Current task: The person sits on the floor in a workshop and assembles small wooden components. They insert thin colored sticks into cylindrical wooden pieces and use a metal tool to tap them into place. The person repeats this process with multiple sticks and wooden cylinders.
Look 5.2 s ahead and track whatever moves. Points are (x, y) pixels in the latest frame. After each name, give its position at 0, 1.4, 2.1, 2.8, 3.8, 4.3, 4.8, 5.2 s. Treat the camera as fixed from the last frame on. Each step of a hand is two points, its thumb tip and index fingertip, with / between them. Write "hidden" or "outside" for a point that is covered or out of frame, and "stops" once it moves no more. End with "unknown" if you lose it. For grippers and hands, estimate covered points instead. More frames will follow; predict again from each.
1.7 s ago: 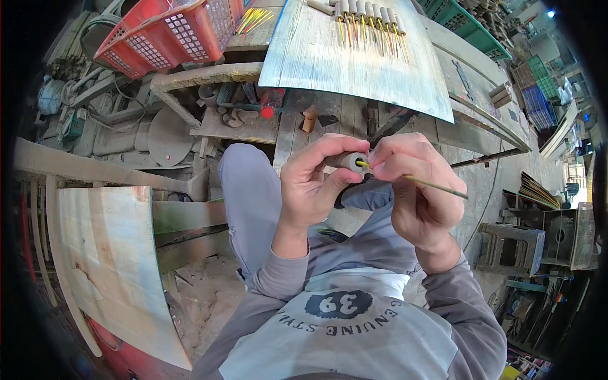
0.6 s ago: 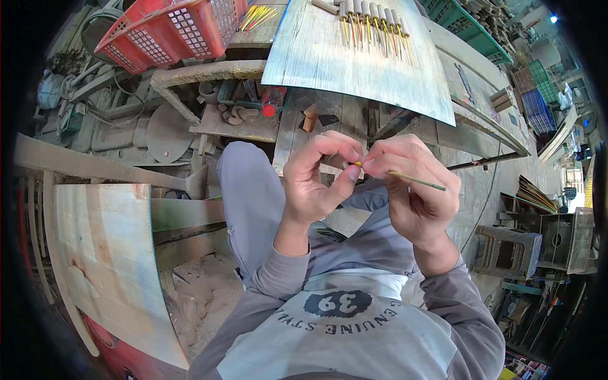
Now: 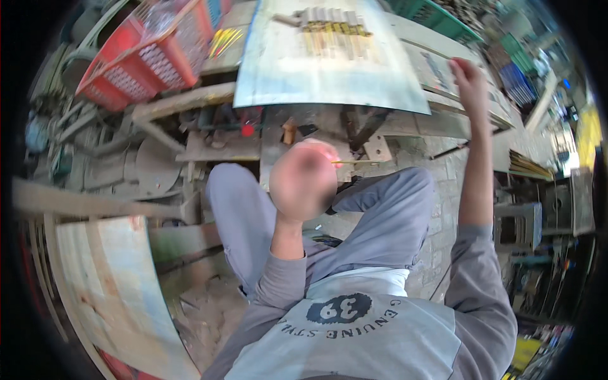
wooden cylinder: hidden (354, 167) (359, 168) (366, 164) (361, 168) hidden hidden hidden
yellow and olive stick: (354, 162) (382, 157) (385, 163) (397, 155) (380, 154) (387, 158) (391, 160) (394, 161)
flat metal wrench: (434, 68) (457, 145) (425, 154) (453, 139) (446, 141) (502, 133) (427, 149) (441, 71)
left hand: (330, 165)/(326, 160) (367, 167)/(365, 161) (370, 170)/(368, 164) (374, 166)/(376, 147) (369, 168)/(368, 170) (371, 172)/(367, 176) (371, 174)/(368, 178) (378, 175)/(375, 171)
right hand: (449, 62)/(453, 61) (437, 112)/(458, 128) (431, 124)/(444, 133) (462, 151)/(441, 161) (471, 161)/(451, 157) (485, 149)/(473, 141) (452, 162)/(443, 154) (435, 69)/(444, 75)

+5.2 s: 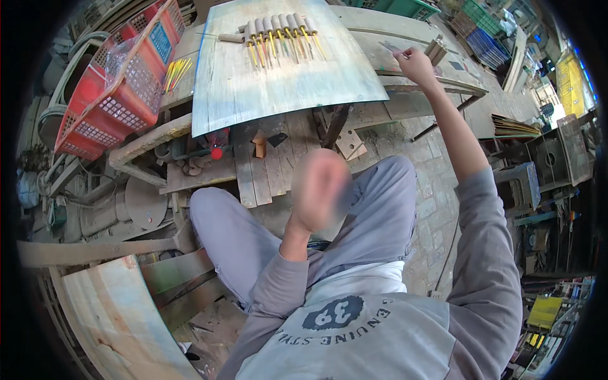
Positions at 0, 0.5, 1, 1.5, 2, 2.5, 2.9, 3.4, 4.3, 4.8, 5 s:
wooden cylinder: hidden (326, 169) (296, 145) (309, 22) stops
yellow and olive stick: (349, 159) (351, 160) (327, 115) (321, 39) stops
flat metal wrench: (399, 52) (387, 53) stops
yellow and blue stick: hidden hidden hidden hidden hidden hidden (192, 78) (196, 44) (339, 145) (323, 157) (313, 155)
left hand: (340, 176)/(336, 174) (344, 175)/(324, 133) (278, 162)/(241, 131) (237, 163)/(216, 140) (229, 164)/(220, 142) (217, 170)/(212, 151) (226, 164)/(225, 148) (230, 163)/(231, 148) (301, 168)/(295, 164) (302, 159)/(297, 146) (289, 160)/(285, 150)
right hand: (392, 52)/(403, 55) (373, 169)/(367, 149) (363, 104)/(361, 99) (328, 38)/(332, 42) (330, 14)/(337, 20) (198, 67)/(187, 73) (198, 66)/(193, 69) (193, 39)/(194, 40) (349, 146)/(349, 134) (344, 161)/(344, 159) (370, 144)/(365, 138)

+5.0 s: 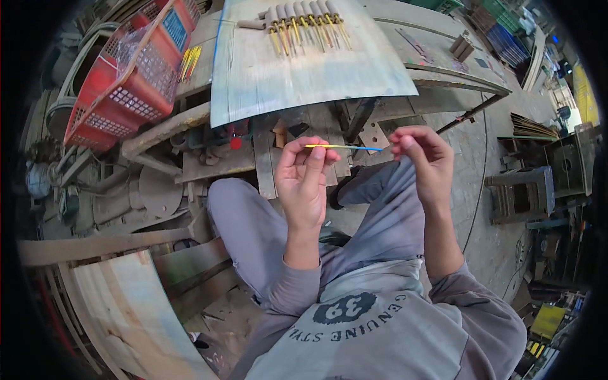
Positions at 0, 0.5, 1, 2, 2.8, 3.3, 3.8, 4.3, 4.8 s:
yellow and blue stick: (344, 147) (381, 143) (480, 48) hidden (366, 178) (366, 182) (372, 184) (379, 184) (377, 185)
wooden cylinder: hidden hidden (468, 55) (352, 171) (329, 169) (328, 169) (333, 169) (340, 172) (336, 176)
left hand: (318, 152)/(314, 140) (351, 158)/(342, 147) (347, 153)/(330, 128) (362, 187)/(353, 157) (346, 182)/(334, 157) (344, 180)/(334, 157) (348, 180)/(339, 156) (355, 182)/(347, 160) (354, 184)/(348, 163)
right hand: (402, 139)/(397, 132) (408, 137)/(387, 119) (470, 44)/(482, 50) (423, 148)/(410, 146) (354, 189)/(354, 172) (355, 195)/(356, 178) (363, 193)/(364, 178) (368, 196)/(370, 178) (368, 192)/(366, 178)

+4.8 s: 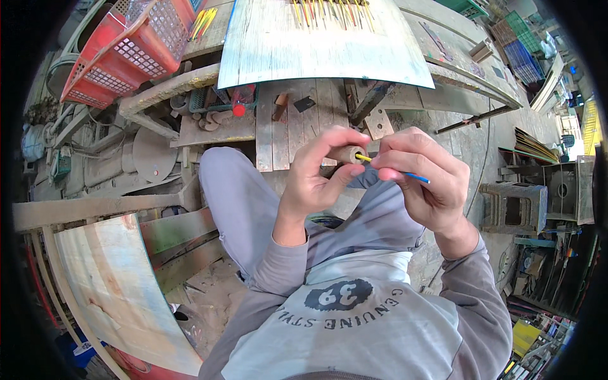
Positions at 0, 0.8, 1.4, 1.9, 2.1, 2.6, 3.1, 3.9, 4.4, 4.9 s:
flat metal wrench: (436, 41) (436, 41) (436, 40) (447, 44) (465, 52) (494, 104) (496, 93) (456, 109) (409, 139) (451, 119)
yellow and blue stick: (392, 169) (390, 164) (360, 134) (356, 135) (361, 133) (401, 145) (394, 146) (399, 152) (394, 149) (388, 146)
left hand: (365, 165)/(361, 143) (358, 167)/(347, 160) (347, 147)/(339, 141) (341, 148)/(336, 143) (349, 146)/(343, 142) (384, 159)/(380, 155) (378, 158)/(374, 154) (381, 158)/(379, 154) (378, 156)/(378, 152) (375, 156)/(374, 153)
right hand: (381, 176)/(382, 160) (380, 172)/(378, 158) (445, 43)/(453, 43) (445, 46)/(448, 54) (464, 62)/(464, 70) (460, 90)/(490, 101) (450, 109)/(466, 105) (430, 112)/(458, 117) (429, 131)/(439, 128) (433, 124)/(448, 125)

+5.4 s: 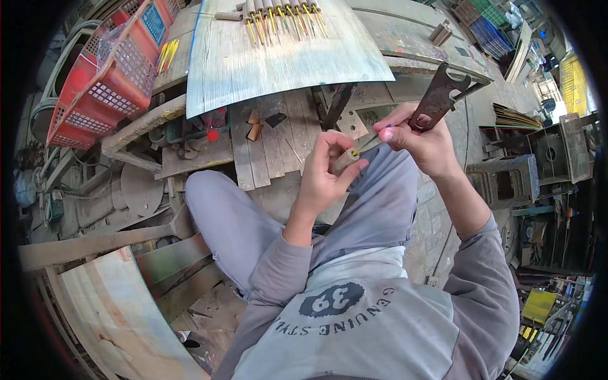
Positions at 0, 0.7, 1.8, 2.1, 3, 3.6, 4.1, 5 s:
flat metal wrench: (435, 100) (439, 109) (400, 141) (482, 111) (406, 35) (400, 38) (400, 38) (413, 39)
yellow and blue stick: (374, 140) (370, 141) (359, 147) (360, 142) (366, 129) (380, 149) (368, 154) (343, 134)
wooden cylinder: (343, 161) (338, 156) hidden hidden hidden (346, 158) (333, 163) (311, 158)
left hand: (364, 162)/(348, 143) (354, 154)/(349, 143) (341, 159)/(336, 156) (339, 159)/(336, 158) (358, 168)/(345, 146) (353, 161)/(354, 150) (348, 166)/(345, 154) (324, 148)/(321, 145)
right hand: (380, 134)/(380, 128) (376, 137)/(382, 133) (406, 162)/(405, 146) (437, 146)/(428, 136) (406, 39)/(414, 36) (373, 155)/(373, 146) (363, 159)/(364, 153) (411, 50)/(412, 50)

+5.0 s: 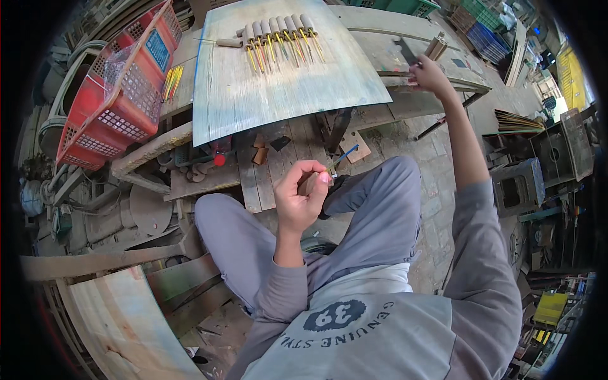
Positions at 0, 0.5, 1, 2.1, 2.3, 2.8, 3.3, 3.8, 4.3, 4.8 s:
flat metal wrench: (409, 55) (405, 157) (458, 137) (384, 46) stops
yellow and blue stick: (343, 159) (367, 169) (367, 171) (350, 154) (355, 144) (356, 153) (278, 37) (257, 50) (248, 49) (248, 49)
wooden cylinder: (313, 183) (331, 188) hidden (316, 175) (314, 165) (306, 175) (267, 7) (248, 27) (243, 27) (243, 27)
left hand: (325, 173)/(322, 170) (345, 181)/(341, 177) (345, 182)/(342, 179) (332, 178)/(323, 161) (322, 176)/(311, 159) (311, 184)/(304, 169) (271, 159)/(258, 148) (257, 162)/(250, 152) (256, 159)/(255, 152) (250, 165)/(249, 159)
right hand: (408, 67)/(409, 67) (392, 144)/(415, 156) (413, 129)/(431, 148) (364, 151)/(353, 140) (369, 146)/(360, 139) (362, 156)/(355, 154) (274, 34)/(288, 37) (257, 38)/(276, 40) (181, 88)/(181, 79) (180, 89)/(173, 93)

